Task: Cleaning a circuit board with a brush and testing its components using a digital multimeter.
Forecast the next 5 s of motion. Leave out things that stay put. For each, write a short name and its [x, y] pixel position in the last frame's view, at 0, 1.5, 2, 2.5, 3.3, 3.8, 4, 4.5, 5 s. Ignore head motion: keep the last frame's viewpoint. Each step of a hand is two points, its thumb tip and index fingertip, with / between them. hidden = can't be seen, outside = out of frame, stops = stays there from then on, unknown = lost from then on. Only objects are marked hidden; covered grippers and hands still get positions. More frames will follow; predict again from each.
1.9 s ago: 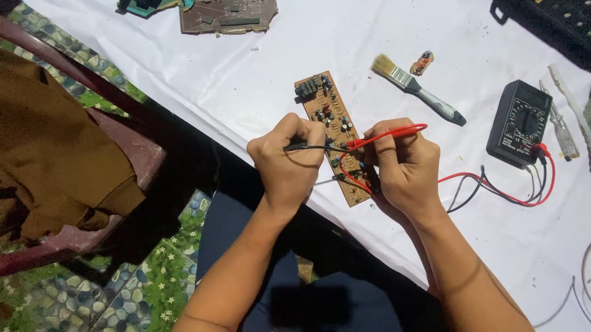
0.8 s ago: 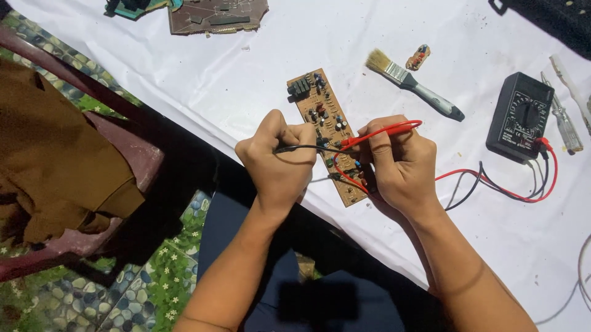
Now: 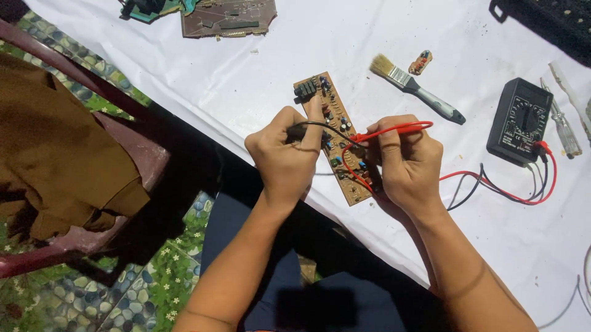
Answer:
red multimeter probe: [385, 133] [373, 114] stops
black multimeter probe: [297, 132] [301, 119] [303, 123] stops
left hand: [315, 105]/[310, 137] [311, 91]/[310, 127] [316, 96]/[316, 126] [319, 94]/[319, 121] [326, 94]/[324, 117] [315, 97]/[314, 130] stops
right hand: [384, 124]/[369, 133] [369, 107]/[363, 111] stops

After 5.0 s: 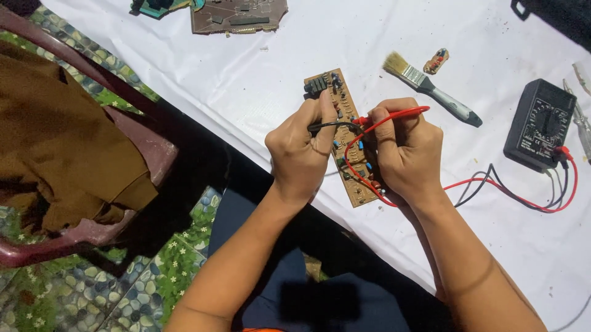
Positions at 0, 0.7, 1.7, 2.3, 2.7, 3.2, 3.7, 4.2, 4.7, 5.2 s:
red multimeter probe: [385, 116] [386, 117] [385, 119] [386, 119] [386, 121] [386, 120] [374, 128] stops
black multimeter probe: [316, 127] [315, 127] [313, 127] [317, 129] [316, 128] [313, 131] [305, 137] [299, 144] [307, 153] [307, 157]
left hand: [327, 95]/[326, 132] [329, 98]/[326, 132] [326, 95]/[326, 132] [330, 96]/[329, 134] [327, 97]/[326, 135] [326, 97]/[322, 139] [306, 106]/[311, 147] [300, 111]/[304, 155] [310, 122]/[311, 166] [304, 127]/[309, 168]
right hand: [379, 108]/[373, 114] [379, 110]/[374, 114] [380, 111]/[374, 117] [381, 113]/[373, 117] [381, 111]/[373, 118] [380, 113]/[373, 119] [364, 121]/[362, 127] [363, 120]/[361, 126] [367, 119]/[362, 125] [368, 117]/[361, 124]

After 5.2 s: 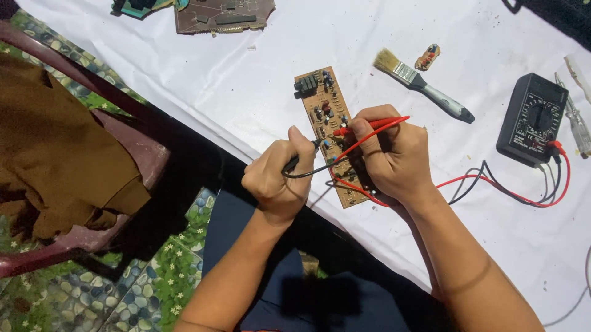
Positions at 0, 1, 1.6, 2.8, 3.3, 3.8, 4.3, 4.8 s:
red multimeter probe: [366, 127] [367, 128] [369, 126] [352, 127] [352, 119] stops
black multimeter probe: [297, 160] [293, 159] [287, 158] [272, 148] [260, 117] [267, 110] [272, 111] [275, 113]
left hand: [293, 129]/[300, 171] [289, 128]/[295, 173] [283, 133]/[287, 164] [270, 118]/[278, 163] [254, 82]/[260, 131] [267, 81]/[268, 125] [271, 83]/[273, 126] [274, 82]/[275, 127]
right hand: [359, 117]/[352, 124] [360, 117]/[355, 125] [365, 120]/[359, 126] [346, 124]/[343, 121] [347, 114]/[342, 115] [351, 107]/[347, 112] [348, 109]/[345, 114] [345, 110]/[341, 117]

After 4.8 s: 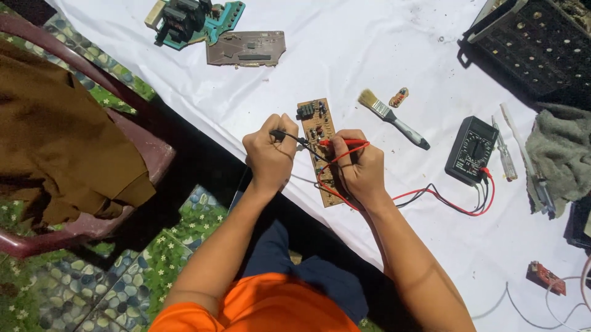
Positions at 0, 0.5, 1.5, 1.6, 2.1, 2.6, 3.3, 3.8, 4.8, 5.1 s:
left hand: [285, 114]/[284, 146] [285, 114]/[285, 146] [292, 114]/[291, 146] [291, 114]/[290, 146] [292, 114]/[291, 145] [293, 115]/[291, 148] [297, 115]/[293, 150] stops
right hand: [335, 138]/[332, 142] [338, 139]/[334, 141] [331, 142]/[329, 144] stops

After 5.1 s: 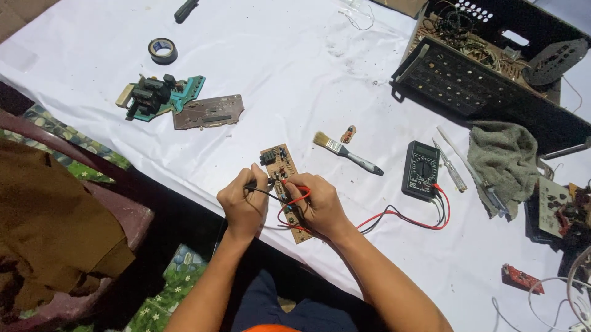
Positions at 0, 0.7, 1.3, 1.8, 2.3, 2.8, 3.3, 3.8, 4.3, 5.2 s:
red multimeter probe: [295, 185] [312, 173] [314, 168] [321, 170] [343, 211] [324, 238] [327, 238] stops
black multimeter probe: [251, 184] [252, 184] [248, 177] [265, 188] [263, 243] [264, 245] [263, 237] [267, 245] [269, 246] [263, 241]
left hand: [254, 165]/[258, 194] [251, 163]/[253, 192] [251, 159]/[255, 183] [275, 168]/[275, 191] [278, 221]/[274, 248] [275, 226]/[270, 250] [271, 219]/[269, 243] [275, 224]/[270, 252] [276, 226]/[271, 253] [270, 221]/[268, 247]
right hand: [286, 184]/[285, 184] [306, 168]/[302, 172] [310, 162]/[304, 164] [319, 162]/[311, 168] [337, 205]/[334, 210] [321, 230]/[318, 235] [321, 231]/[317, 235] [331, 230]/[325, 237] stops

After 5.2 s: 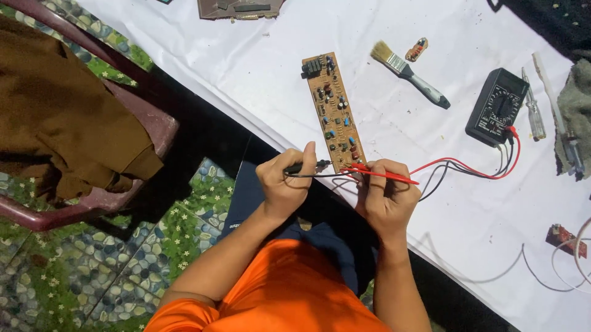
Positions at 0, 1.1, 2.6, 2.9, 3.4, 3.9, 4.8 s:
red multimeter probe: [379, 172] [374, 170] [369, 165] [370, 164] [370, 163] [370, 163] [367, 152]
black multimeter probe: [303, 167] [307, 165] [307, 157] [307, 158] [307, 159] [311, 162] [307, 147]
left hand: [314, 146]/[308, 174] [318, 144]/[309, 173] [316, 137]/[310, 166] [316, 136]/[309, 167] [319, 138]/[313, 166] [323, 143]/[317, 168] [318, 127]/[312, 155]
right hand: [378, 163]/[368, 169] [370, 162]/[363, 166] [366, 156]/[360, 156] [367, 156]/[360, 157] [365, 155]/[359, 155] [364, 156]/[360, 156] [359, 144]/[355, 144]

